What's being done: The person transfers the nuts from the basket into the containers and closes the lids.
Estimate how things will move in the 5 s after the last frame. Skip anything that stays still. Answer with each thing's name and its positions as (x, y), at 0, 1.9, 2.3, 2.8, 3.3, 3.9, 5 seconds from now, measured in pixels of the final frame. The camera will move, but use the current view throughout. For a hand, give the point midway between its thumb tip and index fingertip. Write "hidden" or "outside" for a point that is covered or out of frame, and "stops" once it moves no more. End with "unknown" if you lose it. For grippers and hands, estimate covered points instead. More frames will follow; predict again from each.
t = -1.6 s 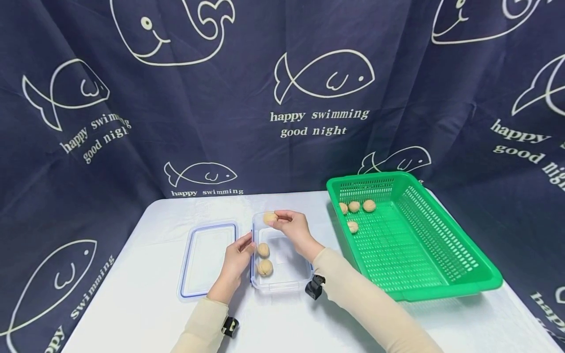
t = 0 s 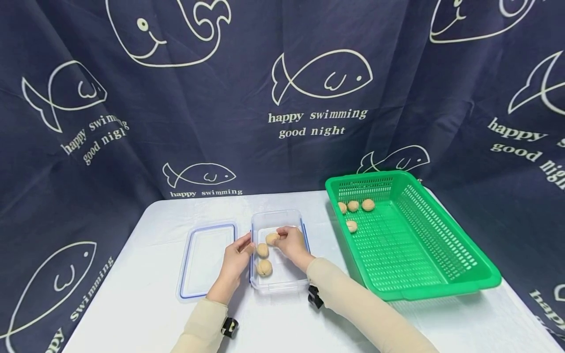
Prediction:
right hand: (280, 238) (349, 169) (370, 173) (379, 187) (381, 197) (378, 205) (375, 204)

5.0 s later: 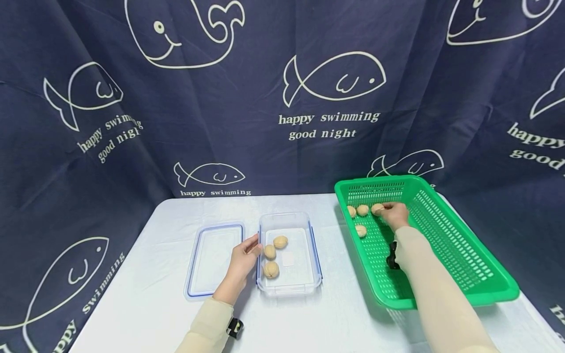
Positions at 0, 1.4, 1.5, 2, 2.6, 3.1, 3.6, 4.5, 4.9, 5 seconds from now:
tan walnut: (377, 210) (380, 195) (380, 193) (374, 184) (360, 176) (332, 174) (298, 180) (271, 209) (268, 218) (268, 220)
right hand: (386, 209) (389, 193) (388, 191) (383, 182) (368, 175) (340, 173) (303, 180) (276, 210) (275, 219) (274, 221)

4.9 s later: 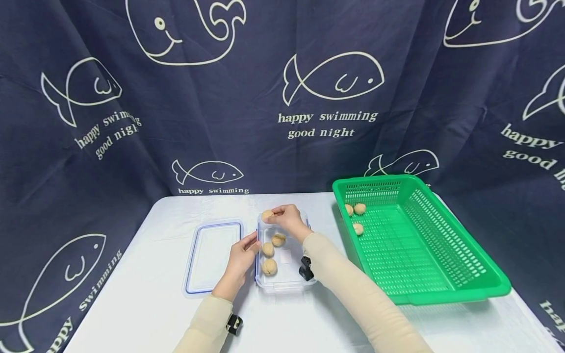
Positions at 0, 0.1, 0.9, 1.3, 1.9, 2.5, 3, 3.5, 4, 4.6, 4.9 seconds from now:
tan walnut: (267, 216) (267, 218) (269, 233) (274, 231) stops
right hand: (273, 217) (273, 219) (275, 226) (276, 219) (292, 187) (345, 168) (368, 177) (372, 190) (369, 201) (365, 207) (365, 206)

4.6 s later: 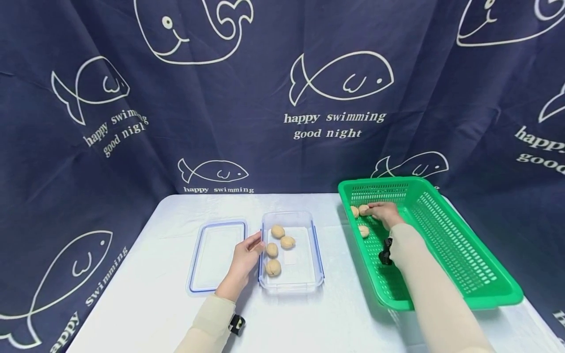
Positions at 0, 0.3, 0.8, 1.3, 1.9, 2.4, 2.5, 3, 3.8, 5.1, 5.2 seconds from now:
tan walnut: (364, 210) (364, 210) (366, 208) (371, 202) (372, 189) (361, 179) (358, 179) (341, 178) (309, 191) (284, 245) (285, 245)
right hand: (372, 209) (371, 208) (374, 207) (379, 200) (380, 187) (370, 177) (367, 176) (350, 176) (317, 191) (290, 246) (290, 247)

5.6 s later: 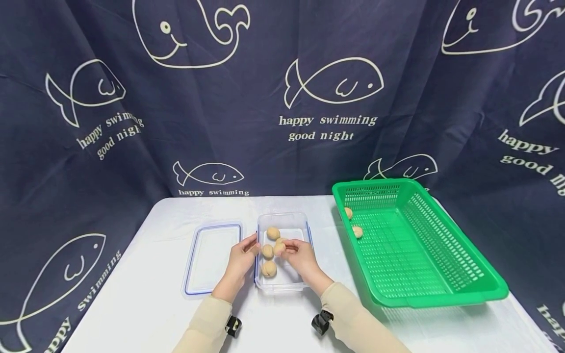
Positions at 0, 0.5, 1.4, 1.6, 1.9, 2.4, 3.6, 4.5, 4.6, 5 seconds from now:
right hand: (285, 250) (283, 241) (287, 191) (298, 181) (322, 169) (361, 170) (367, 223) (361, 230) (361, 229) (367, 220)

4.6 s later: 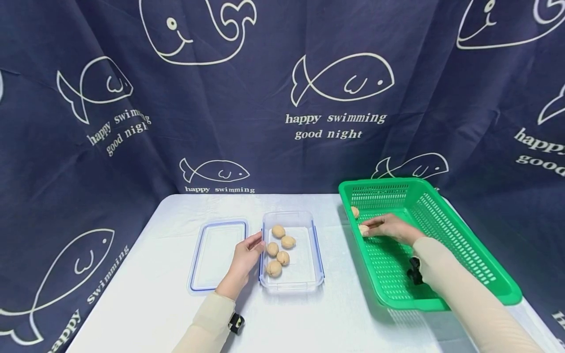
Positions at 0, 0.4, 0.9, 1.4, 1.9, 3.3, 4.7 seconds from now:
pale tan walnut: (364, 229) (369, 222) (372, 205) (366, 192) (343, 187) (282, 198) (272, 229)
right hand: (368, 229) (375, 220) (379, 205) (374, 191) (350, 186) (289, 198) (278, 229)

